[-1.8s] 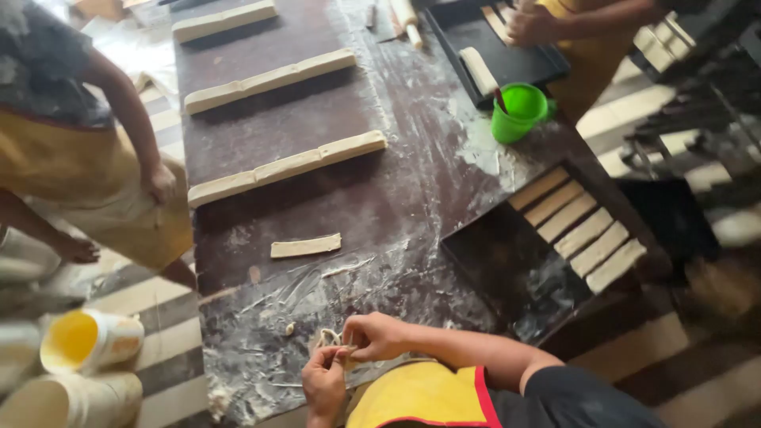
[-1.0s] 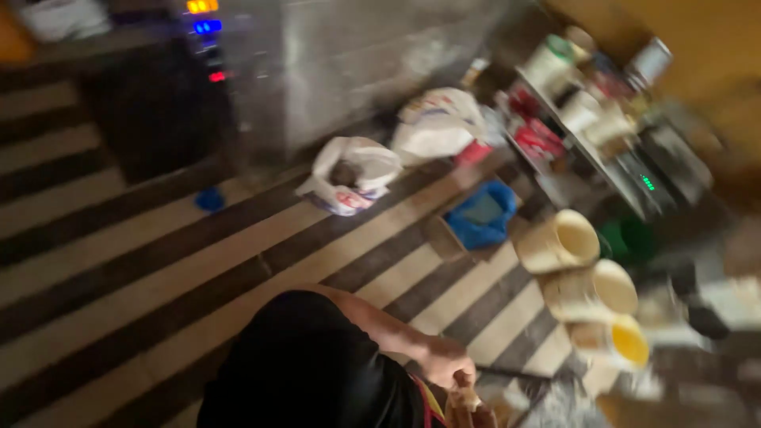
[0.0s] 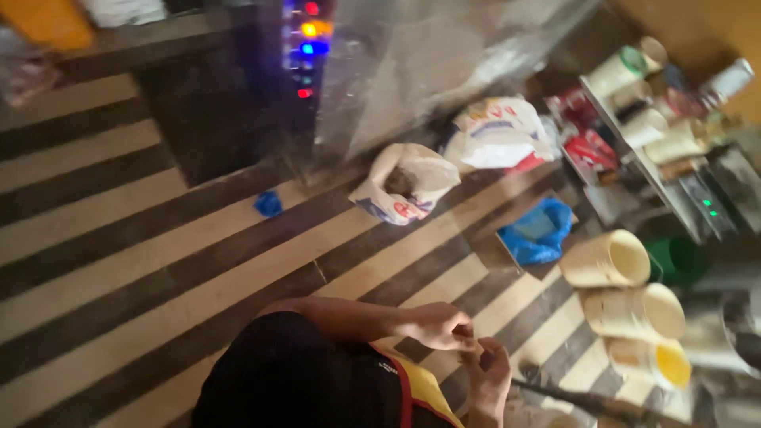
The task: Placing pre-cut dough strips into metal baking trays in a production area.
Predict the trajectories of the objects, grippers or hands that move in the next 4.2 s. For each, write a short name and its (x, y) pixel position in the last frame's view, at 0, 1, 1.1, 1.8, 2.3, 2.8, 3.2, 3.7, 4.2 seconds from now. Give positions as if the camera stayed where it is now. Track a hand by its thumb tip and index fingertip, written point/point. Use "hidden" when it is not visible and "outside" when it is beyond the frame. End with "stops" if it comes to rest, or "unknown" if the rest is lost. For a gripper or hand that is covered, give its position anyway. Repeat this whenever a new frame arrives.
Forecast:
small dough scrap: (476, 347) (508, 322) (511, 315) (530, 328) (546, 314) (552, 315) (541, 317) (530, 303) (543, 315)
left hand: (468, 346)/(466, 341) (506, 313)/(515, 311) (510, 305)/(519, 306) (533, 314)/(537, 326) (538, 307)/(549, 317) (552, 305)/(556, 312) (547, 302)/(549, 305) (534, 291)/(537, 297) (547, 299)/(551, 306)
right hand: (466, 349)/(476, 342) (499, 329)/(505, 332) (500, 324)/(506, 330) (530, 336)/(529, 337) (548, 328)/(539, 325) (555, 321)/(544, 320) (534, 326)/(528, 330) (527, 308)/(518, 314) (537, 324)/(537, 325)

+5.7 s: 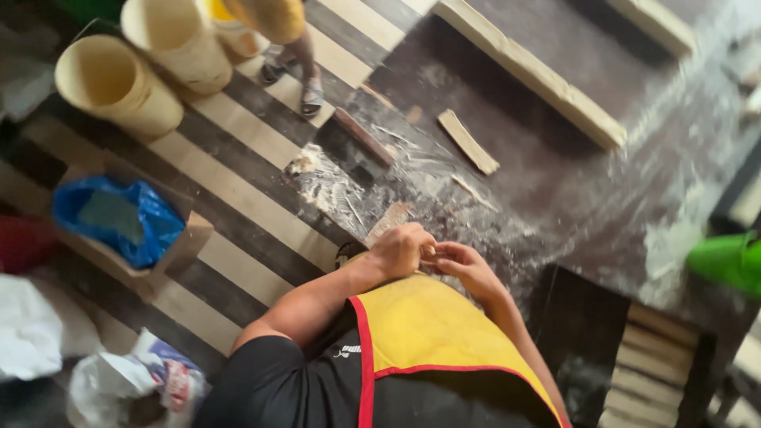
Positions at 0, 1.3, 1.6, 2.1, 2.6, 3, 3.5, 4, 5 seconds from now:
small dough scrap: (429, 251) hidden hidden hidden hidden hidden (430, 219) stops
stack of dough strips: (591, 119) (591, 119) (591, 119) (593, 120) (558, 228) (533, 265) (526, 255) (513, 266) (535, 262)
left hand: (427, 253)/(431, 250) (467, 207)/(464, 174) (464, 212)/(457, 179) (466, 208)/(461, 175) (475, 206)/(469, 174) (472, 201)/(469, 170) (483, 237)/(489, 227) (490, 266)/(512, 223) (529, 382)/(530, 363)
right hand: (442, 260)/(433, 247) (526, 240)/(536, 233) (570, 189)/(583, 175) (593, 154)/(601, 137) (520, 257)/(550, 261) (548, 245)/(566, 229) (540, 239)/(550, 236) (517, 256)/(519, 246) (591, 402)/(592, 409)

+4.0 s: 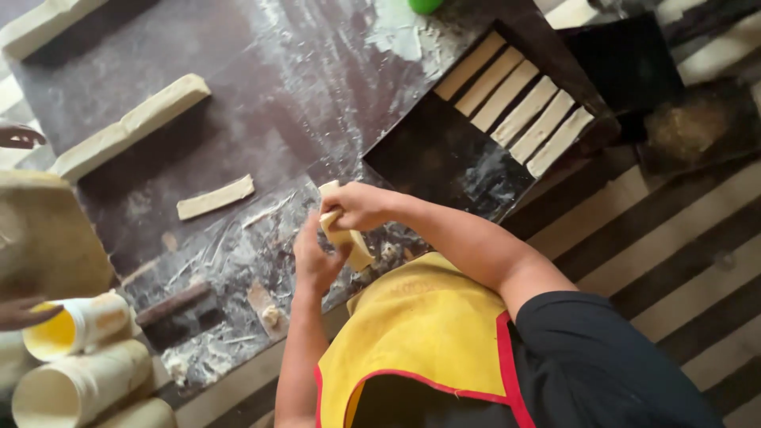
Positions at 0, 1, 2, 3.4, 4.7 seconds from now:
stack of dough strips: (346, 228) (346, 209) (346, 209) (346, 209) (357, 193)
flat dough strip: hidden (512, 197) (508, 204) (490, 199) (506, 204)
flat dough strip: hidden hidden (505, 178) (479, 195) (479, 195)
left hand: (345, 243)/(303, 214) (472, 243)/(460, 227) (454, 230)/(464, 195) (431, 202)/(432, 168) (393, 230)/(389, 216)
right hand: (335, 224)/(328, 215) (517, 188)/(524, 188) (501, 205)/(504, 202) (486, 194)/(487, 181) (405, 181)/(400, 170)

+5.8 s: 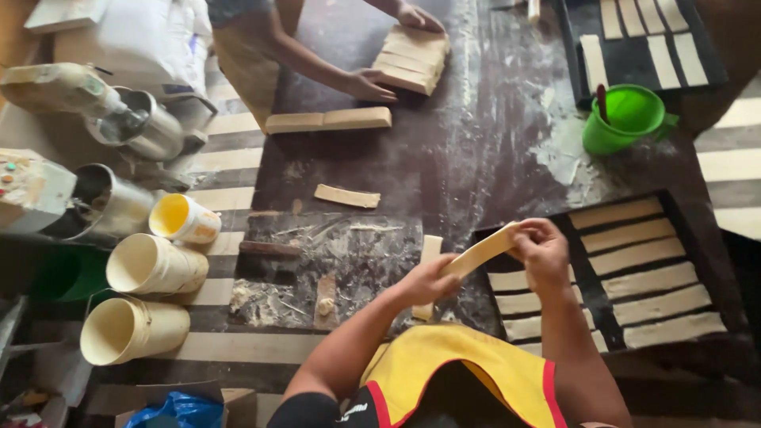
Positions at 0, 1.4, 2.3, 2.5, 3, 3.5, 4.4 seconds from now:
black baking tray with dough strips: (589, 279) (589, 279) (589, 279) (589, 279) (589, 279) (590, 266) (555, 262)
stack of dough strips: (427, 273) (427, 273) (427, 273) (427, 273) (427, 273) (427, 273) (344, 234)
flat dough strip: (482, 253) (516, 281) (523, 275) (521, 274) (522, 265) (574, 356) (574, 356)
flat dough strip: (484, 248) (536, 242) (531, 230) stops
left hand: (461, 283)/(465, 269) (504, 285)/(491, 272) (503, 297)/(494, 287) (503, 293)/(495, 269) (508, 293)/(493, 280) (427, 246)/(416, 228) (375, 258)/(365, 238)
right hand: (516, 232)/(520, 227) (522, 264)/(545, 246) (540, 272)/(551, 256) (543, 268)/(557, 258) (542, 269)/(554, 260) (604, 336)/(667, 336) (565, 331)/(602, 318)

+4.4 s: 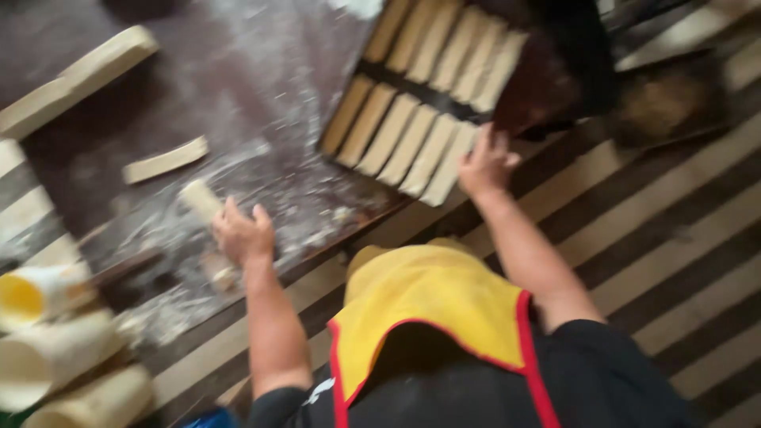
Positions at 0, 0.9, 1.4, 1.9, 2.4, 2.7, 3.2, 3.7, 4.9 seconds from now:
black baking tray with dough strips: (426, 95) (554, 75) (563, 56) stops
empty black baking tray: (577, 53) (577, 53) (577, 53) (583, 75) (625, 46) outside (516, 84) (377, 165) (384, 113)
stack of dough strips: (207, 207) (264, 230) (264, 230) (264, 230) (264, 230) (264, 230) (264, 230) (264, 230) (325, 210)
left hand: (258, 210)/(229, 198) (509, 183)/(501, 147) (500, 200)/(485, 198) (543, 373)/(531, 378) (508, 289)/(496, 291) (502, 290)/(493, 291) (509, 279)/(488, 266) (386, 268)/(363, 262) (324, 211)/(321, 213)
right hand: (465, 154)/(489, 122) (622, 164)/(625, 163) (605, 159)/(603, 161) (586, 145)/(579, 149) (662, 107)/(648, 109) (739, 118)/(692, 130) (605, 183)/(582, 175) (450, 230)/(444, 239) (318, 193)/(314, 181)

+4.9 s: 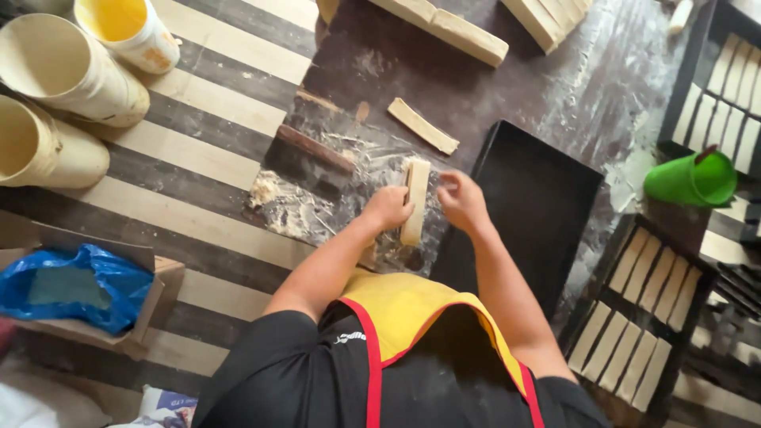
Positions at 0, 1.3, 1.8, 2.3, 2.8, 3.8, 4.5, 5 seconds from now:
curved single dough strip: (423, 126) (414, 176) (417, 174) (417, 174) (417, 174) hidden hidden hidden
stack of dough strips: (415, 202) (412, 180) (416, 176) (416, 176) (416, 176) (409, 185) (419, 195) (450, 205)
second stack of dough strips: (468, 37) (468, 37) (468, 37) (473, 23) (477, 4) (415, 179) (421, 188) (457, 200)
left hand: (414, 202)/(405, 199) (409, 200)/(402, 180) (397, 206)/(386, 173) (375, 211)/(374, 186) (405, 191)/(384, 154) (412, 219)/(404, 235) (412, 207)/(391, 182) (446, 229)/(442, 206)
right hand: (437, 190)/(440, 179) (422, 138)/(426, 129) (496, 53)/(501, 55) (490, 18)/(505, 19) (476, 29)/(481, 3) (416, 162)/(415, 138) (418, 179)/(417, 143) (469, 177)/(470, 166)

